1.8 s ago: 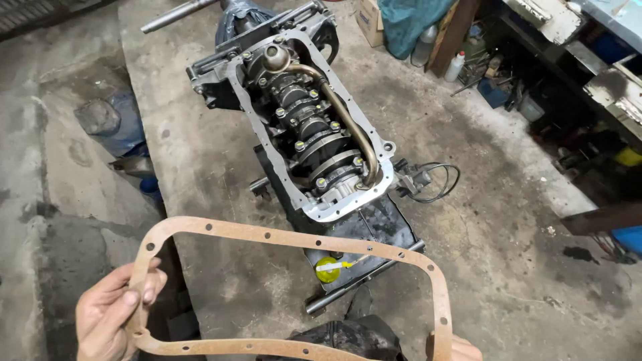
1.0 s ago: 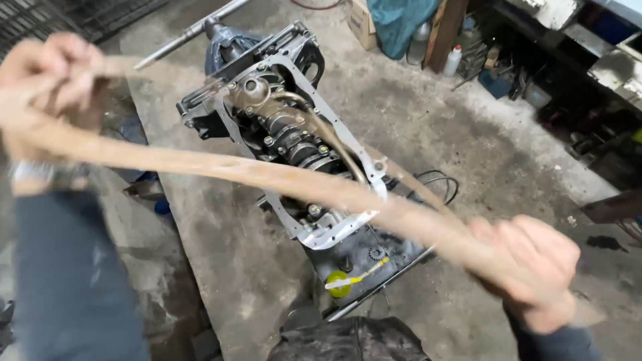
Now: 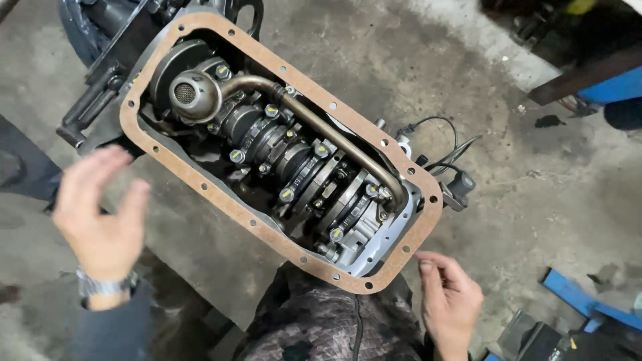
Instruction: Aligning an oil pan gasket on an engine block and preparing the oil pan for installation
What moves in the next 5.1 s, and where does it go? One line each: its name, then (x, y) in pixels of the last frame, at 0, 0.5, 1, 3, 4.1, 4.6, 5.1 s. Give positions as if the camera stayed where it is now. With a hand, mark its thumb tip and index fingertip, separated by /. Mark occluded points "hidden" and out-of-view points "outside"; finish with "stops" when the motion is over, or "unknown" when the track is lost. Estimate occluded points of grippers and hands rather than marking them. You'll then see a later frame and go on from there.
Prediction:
tan cork oil pan gasket: (281, 153) (270, 146) (274, 142) (260, 132) (255, 129) (243, 117) (247, 121)
left hand: (139, 180)/(120, 154) (211, 198)/(205, 170) (215, 195)/(208, 169) (112, 86)/(113, 63) (90, 24)/(81, 7) unknown
right hand: (429, 261)/(424, 257) (389, 250)/(386, 265) (390, 246)/(387, 260) unknown

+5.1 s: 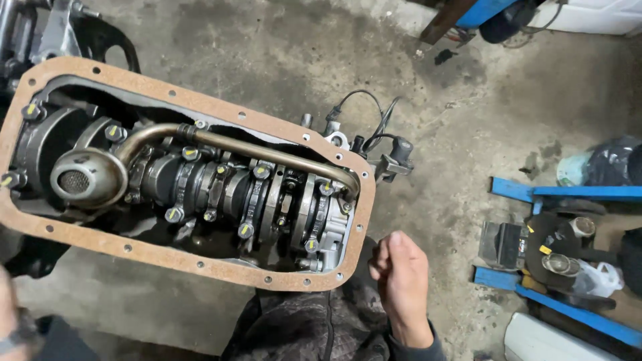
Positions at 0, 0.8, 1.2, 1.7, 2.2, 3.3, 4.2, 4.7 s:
tan cork oil pan gasket: (186, 175) (224, 183) (246, 187) (264, 183) (227, 185) (249, 180) (267, 200) (215, 193)
left hand: (52, 244)/(52, 248) (342, 284)/(334, 279) (362, 283)/(345, 272) (377, 269)/(362, 255) (350, 278)/(340, 276) (348, 258)/(339, 257) (366, 266)/(354, 261) (363, 268)/(356, 263)
right hand: (396, 233)/(387, 261) (399, 221)/(410, 246) (393, 224)/(384, 239) (400, 222)/(393, 239) (395, 212)/(389, 228) (376, 215)/(365, 220) (381, 211)/(376, 222) (383, 216)/(382, 200)

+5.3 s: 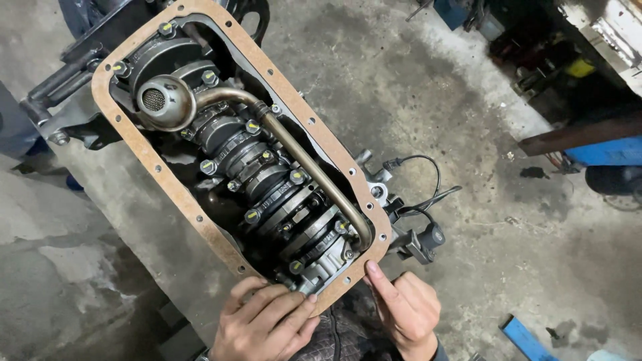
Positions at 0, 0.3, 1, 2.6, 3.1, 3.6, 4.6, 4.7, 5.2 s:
tan cork oil pan gasket: (241, 155) (249, 167) (244, 168) (266, 180) (270, 176) (253, 177) (224, 162) (228, 163) (243, 158)
left hand: (317, 313)/(314, 301) (315, 321)/(313, 304) (293, 314)/(294, 301) unknown
right hand: (368, 275)/(374, 262) (371, 274)/(372, 262) (367, 159)/(359, 149) (353, 161)/(348, 154) (355, 164)/(350, 157) (350, 166)/(348, 159) (436, 257)/(439, 257) (406, 276)/(403, 277) (364, 289)/(357, 297)

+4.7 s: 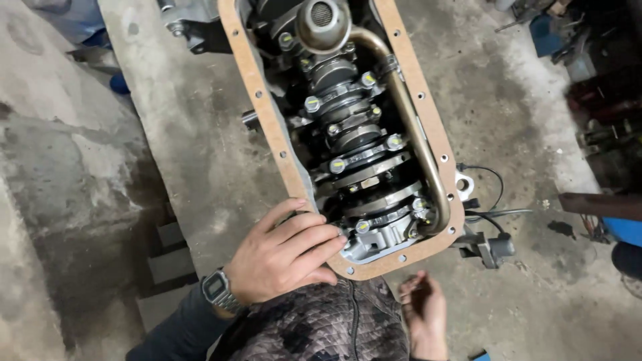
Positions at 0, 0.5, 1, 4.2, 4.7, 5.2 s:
tan cork oil pan gasket: (339, 105) (335, 108) (326, 118) (324, 62) (336, 82) (497, 220)
left hand: (346, 282)/(341, 240) (336, 282)/(327, 238) (246, 148)/(219, 110) outside outside outside
right hand: (426, 276)/(423, 276) (408, 269)/(396, 275) (398, 265)/(397, 277) unknown

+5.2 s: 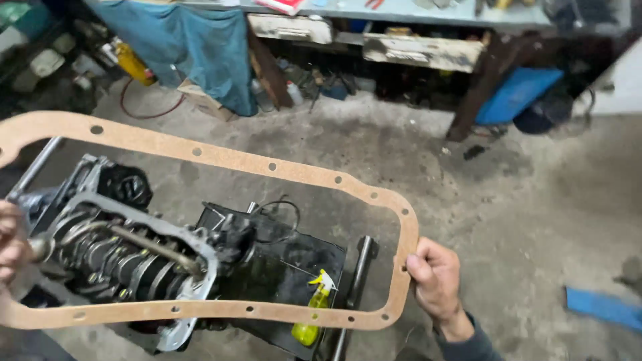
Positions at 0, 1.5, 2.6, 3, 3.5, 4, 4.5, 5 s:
tan cork oil pan gasket: (201, 236) outside outside outside outside outside outside outside
left hand: (42, 186)/(49, 183) outside outside outside outside outside outside outside
right hand: (407, 266)/(411, 284) outside outside outside outside outside outside outside

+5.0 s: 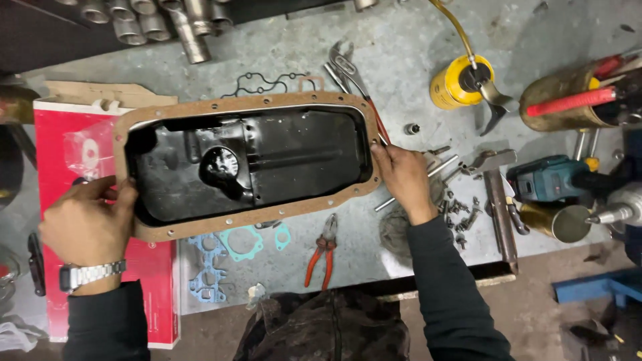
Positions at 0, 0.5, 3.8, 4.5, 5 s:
tan cork oil pan gasket: (249, 163) (250, 163) outside outside outside
left hand: (125, 183)/(109, 180) (128, 182)/(110, 178) outside outside outside

